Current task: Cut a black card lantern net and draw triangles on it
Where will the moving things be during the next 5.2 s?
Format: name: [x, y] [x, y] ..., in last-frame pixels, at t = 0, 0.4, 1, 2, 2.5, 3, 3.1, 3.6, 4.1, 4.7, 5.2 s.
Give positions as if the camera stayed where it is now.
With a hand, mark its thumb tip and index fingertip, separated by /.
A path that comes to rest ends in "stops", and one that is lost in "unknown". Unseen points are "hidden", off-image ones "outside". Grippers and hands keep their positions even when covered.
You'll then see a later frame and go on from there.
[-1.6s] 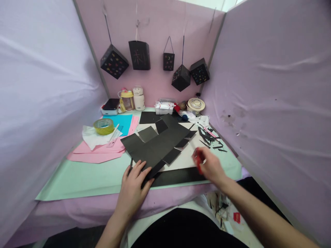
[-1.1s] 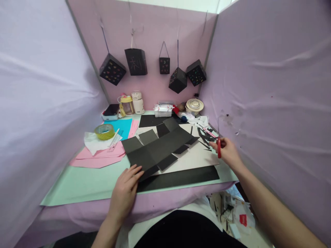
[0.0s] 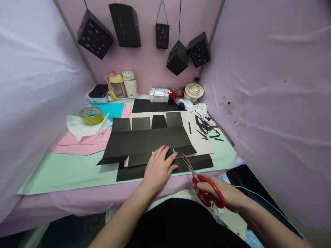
red-handled scissors: [199, 181] [199, 180] [192, 172] [190, 171] [191, 171] [193, 171] [194, 172] [195, 170] [202, 175] [176, 151] [176, 152]
right hand: [195, 183]/[197, 190] [193, 176]/[195, 189] [185, 168]/[190, 181] [184, 165]/[188, 179] [181, 169]/[190, 180] [185, 165]/[190, 180] [186, 163]/[190, 179] [184, 165]/[191, 178] [192, 174]/[203, 184] [179, 156]/[178, 151] [180, 157]/[179, 154]

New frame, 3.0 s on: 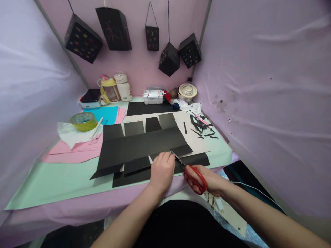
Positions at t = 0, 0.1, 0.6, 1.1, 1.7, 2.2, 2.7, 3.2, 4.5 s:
red-handled scissors: [188, 172] [189, 172] [190, 170] [198, 175] [171, 153] [171, 154] [208, 118] [192, 117] [195, 122]
left hand: [174, 158]/[174, 160] [173, 159]/[175, 160] [174, 159]/[175, 160] [174, 159]/[175, 159] [169, 158]/[172, 159] [165, 151]/[171, 146] [160, 149]/[166, 143] [138, 157]/[136, 149] [95, 139]/[86, 129]
right hand: [181, 166]/[187, 180] [182, 164]/[187, 180] [180, 166]/[188, 178] [189, 174]/[200, 183] [176, 157]/[174, 152] [176, 157]/[175, 155] [203, 118]/[207, 114] [191, 119]/[194, 117] [171, 123]/[173, 120]

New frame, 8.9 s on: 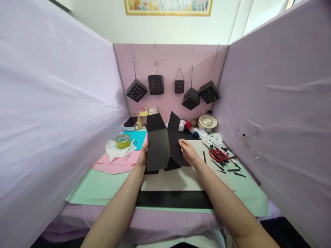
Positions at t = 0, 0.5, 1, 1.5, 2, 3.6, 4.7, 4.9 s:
black card lantern net: [164, 143] [168, 144] [172, 143] [167, 142] [166, 142] [165, 142] [168, 143] [168, 143]
left hand: [150, 141]/[159, 143] [153, 141]/[159, 140] [168, 152]/[153, 135] [166, 149]/[155, 137] [167, 150]/[155, 138] unknown
right hand: [178, 141]/[178, 144] [178, 142]/[176, 141] [183, 140]/[182, 141] [182, 141]/[178, 139] [182, 143]/[174, 138] [180, 152]/[178, 132] [184, 149]/[176, 140] [184, 149]/[176, 140]

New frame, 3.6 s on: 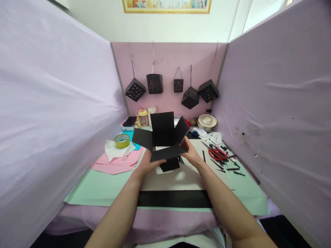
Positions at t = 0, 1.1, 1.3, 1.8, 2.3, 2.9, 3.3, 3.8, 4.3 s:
black card lantern net: [164, 141] [167, 143] [167, 142] [167, 142] [166, 142] [161, 140] [154, 135] stops
right hand: [179, 152]/[178, 132] [183, 149]/[176, 140] [183, 149]/[175, 140] [181, 149]/[176, 139] [180, 149]/[176, 138] [185, 146]/[178, 133] [181, 142]/[181, 133] [185, 139]/[188, 134] [184, 139]/[188, 134]

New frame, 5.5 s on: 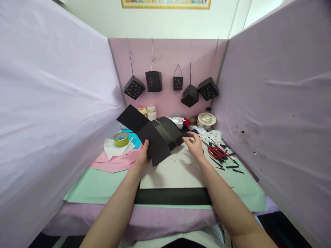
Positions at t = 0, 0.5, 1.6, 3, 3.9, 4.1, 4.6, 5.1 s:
black card lantern net: [156, 135] [158, 136] [159, 133] [156, 145] [162, 162] stops
right hand: [184, 137]/[186, 133] [186, 135]/[188, 133] [195, 133]/[193, 134] [205, 131]/[204, 134] [185, 149]/[182, 143] [182, 155]/[179, 146] stops

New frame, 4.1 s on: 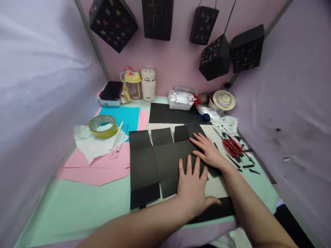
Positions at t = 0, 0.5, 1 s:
left hand: [224, 197]/[207, 166] [223, 196]/[208, 166] [213, 201]/[208, 169]

